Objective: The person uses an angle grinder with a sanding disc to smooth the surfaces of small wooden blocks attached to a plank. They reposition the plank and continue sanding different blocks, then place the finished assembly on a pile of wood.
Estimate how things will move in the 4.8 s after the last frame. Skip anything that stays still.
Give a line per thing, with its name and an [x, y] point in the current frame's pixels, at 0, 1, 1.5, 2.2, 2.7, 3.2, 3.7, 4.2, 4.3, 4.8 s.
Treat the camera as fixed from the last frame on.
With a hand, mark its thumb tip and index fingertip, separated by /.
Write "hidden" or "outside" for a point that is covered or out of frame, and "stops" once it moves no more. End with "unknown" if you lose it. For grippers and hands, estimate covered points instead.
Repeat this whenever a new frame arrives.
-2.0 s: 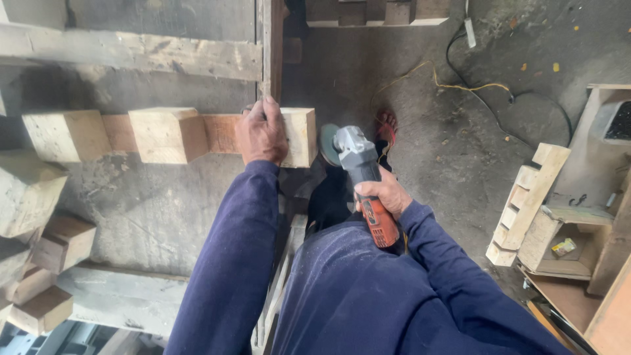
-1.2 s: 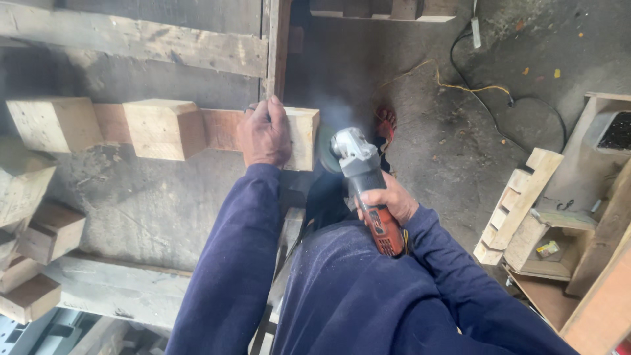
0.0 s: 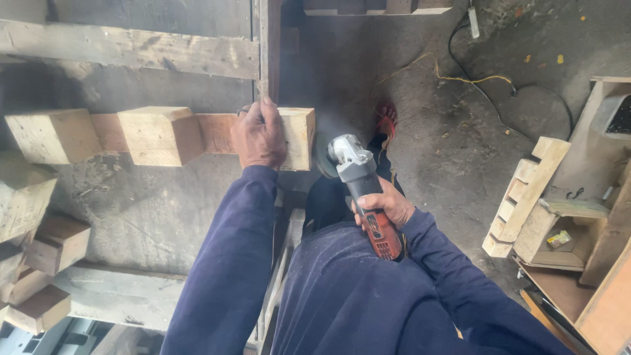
orange and black angle grinder: [364, 190] [358, 180] [350, 200] [347, 191] [350, 182] [367, 195] [444, 174] [471, 146] [488, 140] [484, 76]
left hand: [267, 99]/[273, 115] [267, 99]/[272, 116] [264, 96]/[269, 111] [261, 94]/[268, 104] [259, 91]/[268, 105] [252, 94]/[256, 96] [406, 267]/[403, 209] [445, 223]/[423, 170] [455, 217]/[436, 164] [491, 176]/[446, 134]
right hand: [361, 199]/[352, 186] [356, 186]/[349, 183] [345, 211]/[340, 200] [342, 203]/[339, 185] [343, 194]/[340, 177] [360, 201]/[359, 188] [450, 158]/[422, 154] [465, 115]/[433, 118] [474, 111]/[444, 114] [462, 91]/[462, 53]

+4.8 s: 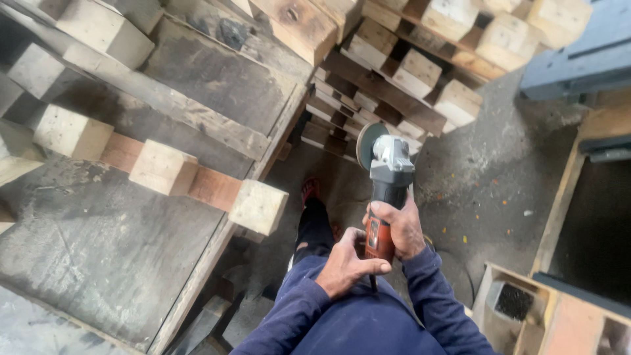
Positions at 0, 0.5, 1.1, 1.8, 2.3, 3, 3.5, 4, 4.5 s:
orange and black angle grinder: [388, 197] [318, 41] outside outside outside outside stops
reddish plank with three pale blocks: [165, 170] [165, 170] [165, 170] [165, 170] [165, 170] [176, 165] [170, 170] [177, 187] [180, 181]
left hand: [388, 267]/[369, 238] [364, 108]/[357, 108] outside/[284, 2] outside [311, 76]/[286, 73] [276, 178]/[238, 201] [265, 212]/[231, 220] [246, 248]/[236, 260] [239, 285]/[249, 268]
right hand: [379, 206]/[385, 189] [323, 75]/[329, 60] outside outside outside outside [168, 172]/[147, 145] [160, 190]/[138, 176] [167, 181]/[151, 172]

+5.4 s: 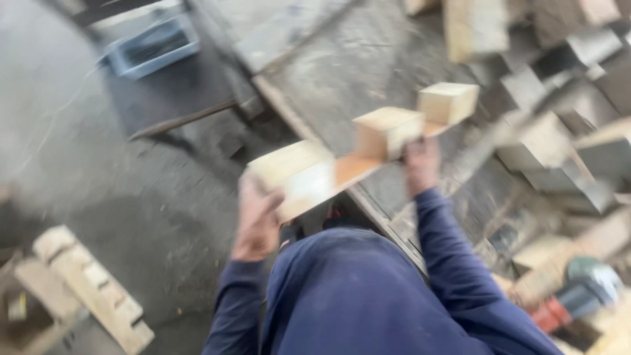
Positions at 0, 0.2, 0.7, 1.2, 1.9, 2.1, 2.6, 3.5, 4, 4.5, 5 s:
reddish plank with three pale blocks: [387, 135] [340, 168] [335, 165] [333, 168] [295, 225] [245, 261] [113, 320] [46, 285] [73, 279] [66, 279] [66, 279]
left hand: [281, 194]/[267, 166] [217, 196]/[227, 187] [216, 173]/[226, 174] [248, 184]/[248, 203] [305, 244]/[269, 226] [276, 277]/[233, 254] [160, 323]/[107, 305] [54, 280]/[30, 299] [86, 273]/[57, 293] outside outside
right hand: [408, 140]/[412, 133] [353, 182]/[365, 166] [430, 139]/[445, 139] [417, 143]/[446, 104] [353, 149]/[349, 110] [242, 207]/[227, 154] outside [135, 263]/[129, 251] [131, 252]/[123, 239] [120, 266]/[119, 253] [145, 263]/[157, 251]

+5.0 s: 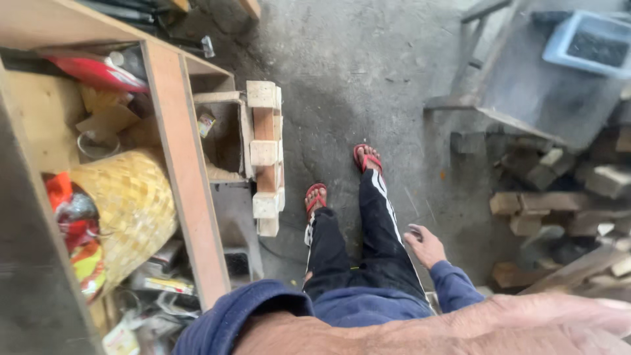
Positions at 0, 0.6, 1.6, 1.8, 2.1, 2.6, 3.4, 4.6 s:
right hand: [408, 238]/[413, 229] [443, 298]/[444, 293] outside outside outside outside outside outside

